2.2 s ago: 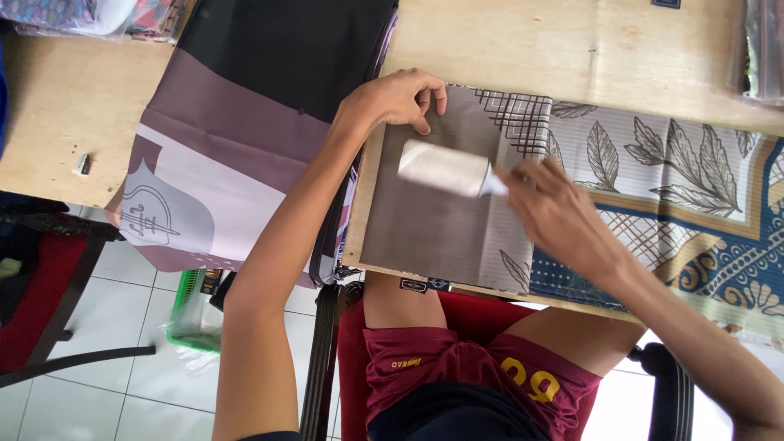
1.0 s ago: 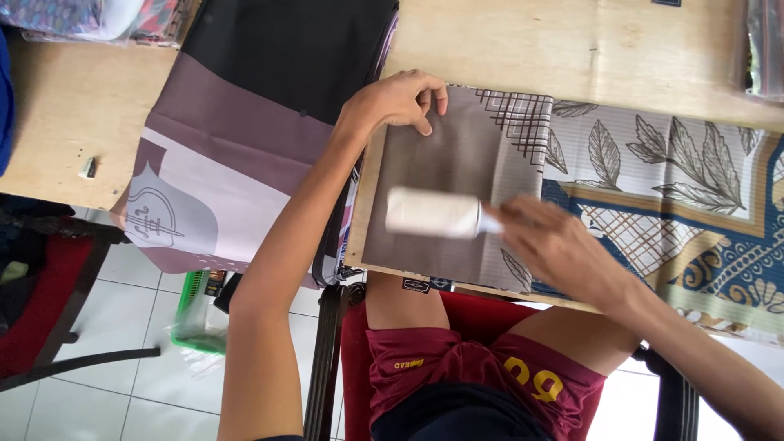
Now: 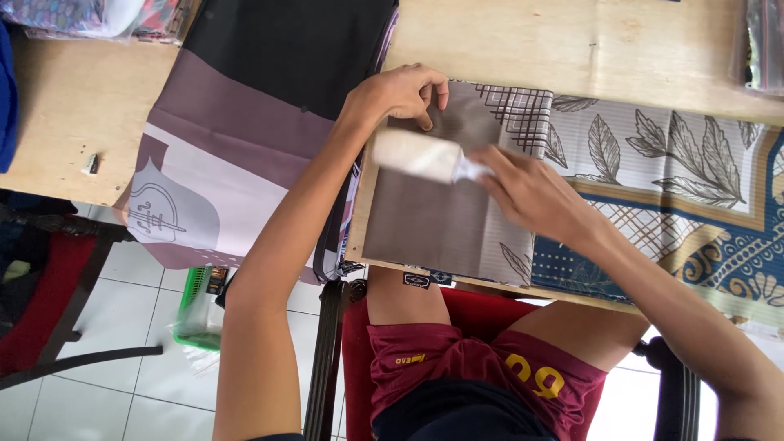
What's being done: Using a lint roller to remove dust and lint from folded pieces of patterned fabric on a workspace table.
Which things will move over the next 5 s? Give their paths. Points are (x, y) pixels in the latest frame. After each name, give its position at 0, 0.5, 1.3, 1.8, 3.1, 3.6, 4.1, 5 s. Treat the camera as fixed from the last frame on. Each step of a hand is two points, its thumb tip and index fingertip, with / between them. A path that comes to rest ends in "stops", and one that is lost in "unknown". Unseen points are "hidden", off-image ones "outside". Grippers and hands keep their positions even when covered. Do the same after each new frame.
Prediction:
white lint roller: (426, 158) (411, 255) (440, 232) (574, 258) (587, 260) (567, 241) (580, 240) (562, 245)
left hand: (425, 128)/(437, 110) (427, 128)/(439, 110) (435, 190)/(438, 158) (460, 214)/(461, 169) (467, 218)/(477, 173) stops
right hand: (482, 184)/(477, 174) (485, 272)/(458, 264) (426, 299)/(420, 302) (532, 322)/(523, 323) (562, 330)/(551, 327) (540, 309)/(534, 308) (549, 310)/(540, 311) (541, 312)/(533, 313)

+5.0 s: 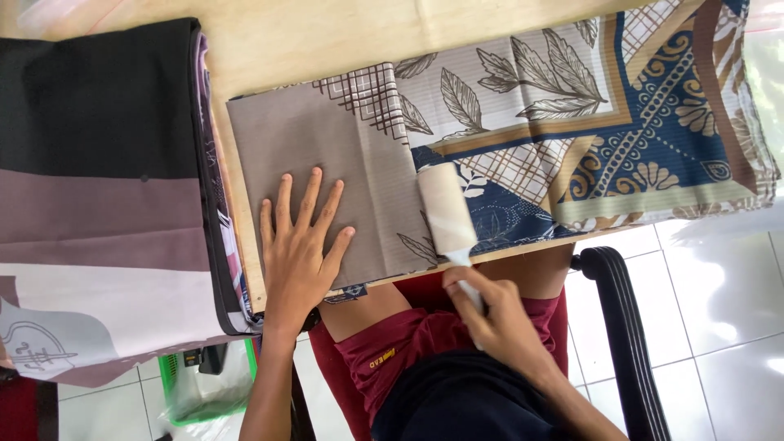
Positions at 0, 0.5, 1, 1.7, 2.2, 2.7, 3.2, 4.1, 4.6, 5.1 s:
white lint roller: (450, 218) (526, 211) (548, 218) (415, 138) (504, 122) (411, 91) (524, 64) (527, 93) (447, 220) (598, 198)
left hand: (351, 228)/(341, 182) (375, 235)/(357, 179) (430, 239)/(414, 187) (392, 133)/(384, 88) (395, 130)/(385, 84) (397, 129)/(384, 87) (400, 130)/(387, 84) (398, 129)/(386, 84) (404, 193)/(397, 147) (411, 194)/(400, 148)
right hand: (453, 291)/(446, 295) (507, 297)/(496, 294) (538, 300)/(524, 291) (431, 215)/(417, 205) (492, 196)/(481, 194) (419, 158)/(408, 150) (511, 129)/(497, 130) (508, 183)/(495, 181) (454, 287)/(446, 287) (576, 264)/(560, 262)

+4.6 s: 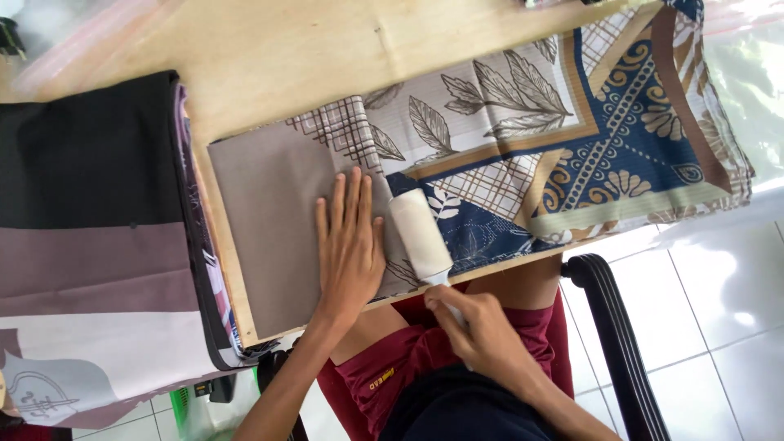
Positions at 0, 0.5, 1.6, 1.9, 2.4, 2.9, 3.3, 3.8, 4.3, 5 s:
white lint roller: (423, 241) (569, 208) (575, 209) (463, 233) (581, 190) (387, 153) (466, 122) (470, 94) (504, 74) (378, 183)
left hand: (378, 218)/(367, 175) (386, 219)/(371, 176) (386, 218)/(370, 175) (386, 218)/(372, 174) (382, 218)/(364, 173) (368, 161)/(356, 116) (372, 161)/(358, 118) (372, 159)/(358, 117) (373, 161)/(360, 118) (431, 310)/(441, 255)
right hand: (433, 308)/(426, 308) (553, 275)/(540, 274) (552, 290)/(534, 281) (471, 304)/(463, 302) (552, 271)/(532, 263) (398, 220)/(400, 204) (466, 186)/(469, 174) (464, 168)/(475, 152) (504, 135)/(506, 122) (439, 194)/(422, 182)

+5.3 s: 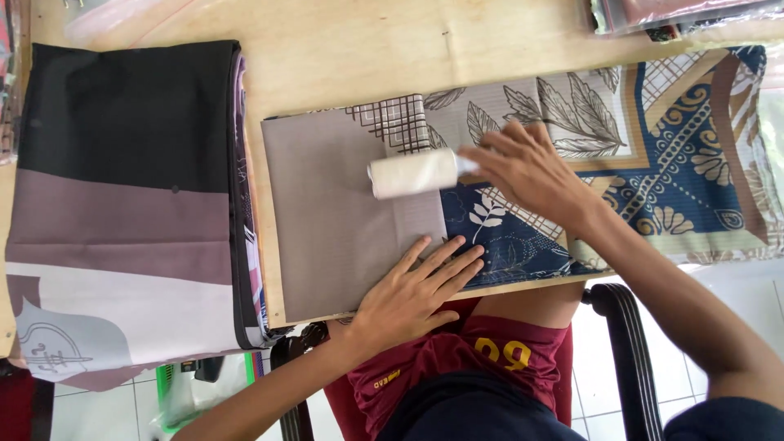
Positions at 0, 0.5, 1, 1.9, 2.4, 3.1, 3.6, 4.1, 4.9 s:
white lint roller: (420, 173) (415, 105) (392, 148) (312, 179) (297, 115) (286, 130) (301, 166) (344, 281) (454, 249)
left hand: (464, 315)/(484, 264) (472, 325)/(487, 263) (467, 319)/(481, 262) (470, 338)/(478, 263) (421, 330)/(432, 253) (390, 298)/(387, 246) (296, 136)/(306, 156) (314, 161)/(313, 143) (420, 264)/(412, 212)
right hand: (473, 171)/(466, 161) (472, 112)/(458, 100) (443, 148)/(433, 140) (365, 167)/(349, 160) (355, 120)/(342, 110) (342, 127)/(329, 116) (358, 159)/(341, 148) (431, 257)/(377, 254) (470, 324)/(457, 307)

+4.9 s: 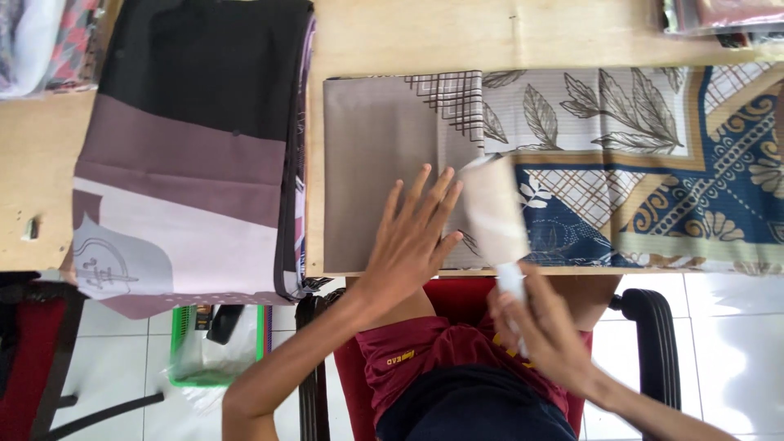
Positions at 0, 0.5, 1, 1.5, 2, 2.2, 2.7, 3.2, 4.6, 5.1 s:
white lint roller: (496, 220) (483, 248) (587, 235) (559, 235) (716, 239) (578, 228) (752, 242) (527, 126) (603, 85) (510, 103)
left hand: (460, 232)/(460, 180) (464, 235)/(471, 188) (470, 237)/(474, 187) (471, 238)/(476, 187) (470, 239)/(476, 187) (471, 239)/(477, 188) (471, 239)/(476, 187) (487, 185)/(483, 124) (477, 149)/(467, 103) (479, 148)/(468, 102)
right hand: (503, 295)/(491, 279) (493, 312)/(495, 302) (576, 302)/(557, 299) (564, 300)/(542, 300) (681, 304)/(652, 297) (585, 302)/(563, 294) (709, 305)/(682, 294) (534, 208)/(515, 194) (586, 146)/(575, 148) (522, 164)/(505, 163)

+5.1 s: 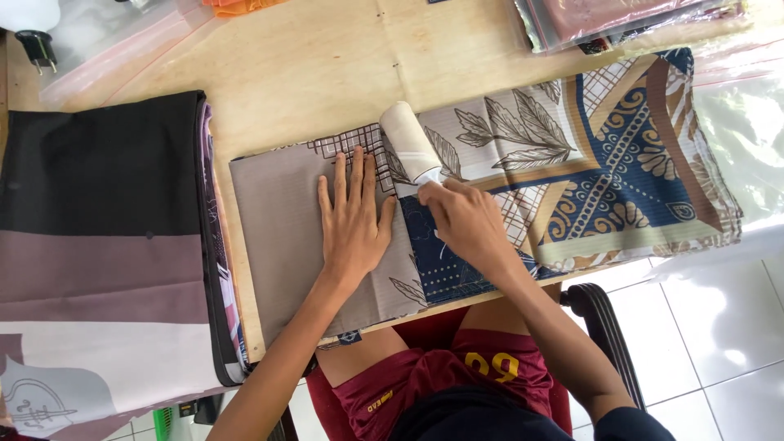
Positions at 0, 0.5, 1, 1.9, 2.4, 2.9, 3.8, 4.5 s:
white lint roller: (413, 147) (549, 105) (398, 217) (258, 108) (179, 174) (127, 164) outside (488, 9)
taupe and navy leaf-patterned fabric: (480, 190) (480, 190) (480, 190) (480, 190) (467, 199) (432, 204) (520, 188) (544, 172)
left hand: (393, 196)/(372, 156) (392, 197)/(371, 156) (440, 320)/(449, 268) (305, 302)/(252, 281) (267, 321)/(254, 330) (214, 337)/(217, 332) (462, 292)/(471, 264) (567, 249)/(594, 224)
right hand: (439, 200)/(424, 202) (548, 157)/(532, 165) (447, 216)/(439, 200) (298, 133)/(327, 116) (234, 176)/(238, 169) (195, 162)/(193, 151) (368, 35)/(361, 15) (513, 63)/(511, 50)

